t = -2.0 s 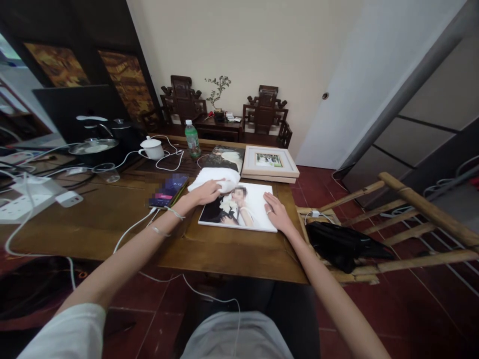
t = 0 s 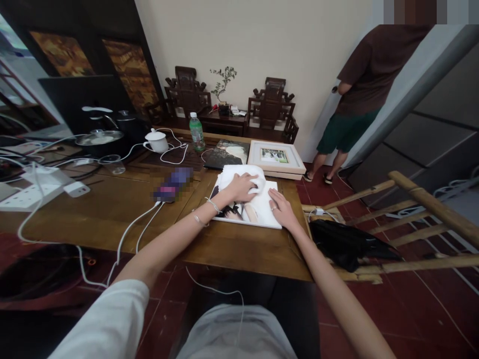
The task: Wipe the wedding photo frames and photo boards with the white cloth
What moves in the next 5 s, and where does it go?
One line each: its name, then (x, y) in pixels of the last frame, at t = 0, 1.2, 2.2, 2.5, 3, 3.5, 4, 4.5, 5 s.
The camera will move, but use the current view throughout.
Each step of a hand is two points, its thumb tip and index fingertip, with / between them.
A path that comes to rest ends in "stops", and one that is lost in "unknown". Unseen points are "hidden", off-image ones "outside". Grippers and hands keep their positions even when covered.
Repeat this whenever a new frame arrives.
white cloth: (242, 181) (243, 180) (248, 189) (250, 209) (255, 192) (259, 178) (212, 178) (214, 185) (208, 201)
left hand: (257, 195)/(255, 191) (254, 195)/(258, 191) (256, 205)/(261, 204) (262, 232)/(267, 231) unknown

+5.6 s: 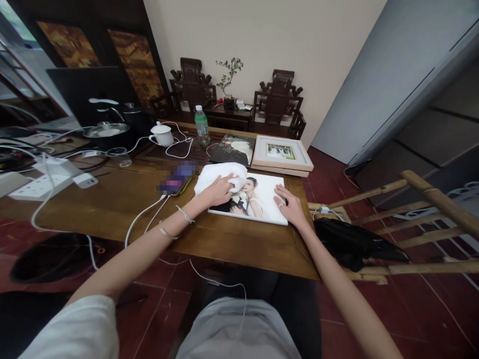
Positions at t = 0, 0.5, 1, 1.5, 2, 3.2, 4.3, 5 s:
white cloth: (222, 177) (224, 200) (227, 175) (223, 179) (224, 201) (233, 193) (244, 184) (245, 206)
left hand: (230, 191)/(233, 191) (228, 224)/(236, 224) (234, 189)/(237, 190) (229, 193)/(233, 195) (229, 224)/(235, 227) (241, 210)/(246, 212) (257, 200)/(258, 199) (254, 230)/(261, 229)

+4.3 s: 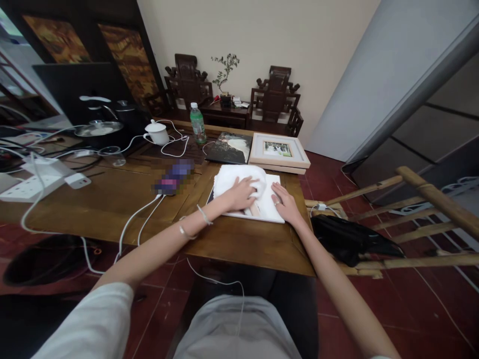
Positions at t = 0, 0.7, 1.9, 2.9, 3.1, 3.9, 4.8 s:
white cloth: (240, 182) (242, 204) (244, 195) (252, 175) (267, 172) (219, 181) (221, 192)
left hand: (254, 198)/(255, 196) (251, 227)/(258, 226) (252, 217)/(260, 216) (266, 182)/(268, 183) (279, 174)/(281, 177) (226, 199)/(232, 199) (228, 213)/(235, 213)

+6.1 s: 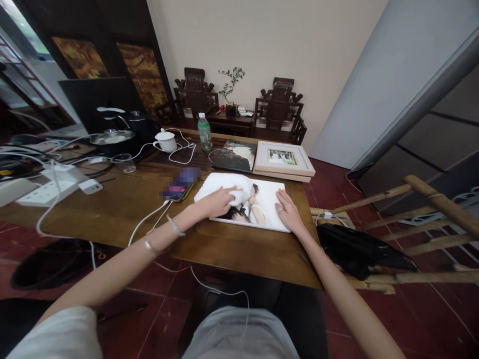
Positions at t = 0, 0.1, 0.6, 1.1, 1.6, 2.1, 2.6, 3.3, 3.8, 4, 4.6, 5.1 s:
white cloth: (224, 187) (227, 179) (225, 210) (233, 178) (231, 213) (234, 178) (230, 213) (236, 175) (229, 217) (235, 201) (245, 202) (249, 190)
left hand: (227, 204)/(231, 207) (230, 194)/(234, 196) (225, 234)/(232, 235) (241, 192)/(247, 191) (237, 240)/(243, 237) (231, 192)/(242, 197) (223, 234)/(240, 238) (238, 187)/(242, 187) (226, 242)/(241, 244) (237, 223)/(250, 224) (251, 224)/(260, 223) (258, 208)/(269, 205)

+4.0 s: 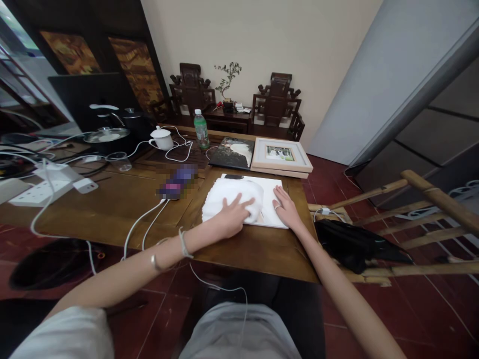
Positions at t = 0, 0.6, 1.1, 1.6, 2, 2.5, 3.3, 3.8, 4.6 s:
white cloth: (233, 198) (243, 199) (247, 186) (246, 200) (245, 197) (256, 209) (266, 177) (215, 177) (219, 208)
left hand: (235, 220)/(248, 220) (249, 221)/(259, 220) (256, 204)/(267, 202) (255, 221)/(264, 219) (253, 217)/(262, 216) (266, 235)/(273, 235) (282, 186)/(279, 187) (224, 185)/(228, 187) (220, 229)/(230, 232)
right hand: (274, 201)/(271, 187) (274, 201)/(271, 187) (276, 200)/(271, 187) (276, 200)/(271, 187) (276, 198)/(272, 187) (282, 193)/(277, 184) (276, 200)/(269, 191) stops

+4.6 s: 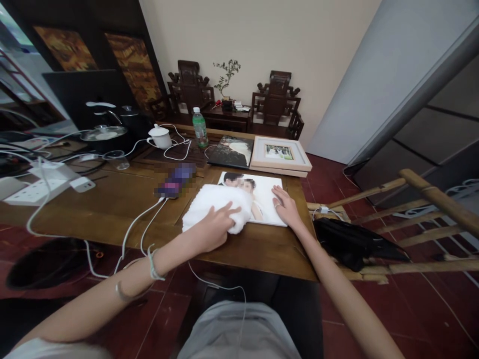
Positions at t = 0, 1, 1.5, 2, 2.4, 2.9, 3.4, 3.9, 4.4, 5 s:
white cloth: (218, 206) (210, 209) (224, 170) (211, 213) (225, 176) (222, 178) (221, 206) (238, 171) (236, 214) (247, 182)
left hand: (219, 228)/(229, 231) (205, 233)/(216, 238) (226, 184)/(232, 185) (203, 239)/(214, 247) (223, 189)/(228, 192) (222, 191)/(227, 195) (225, 226)/(233, 230) (246, 182)/(247, 183) (242, 238)/(251, 236) (256, 197)/(264, 196)

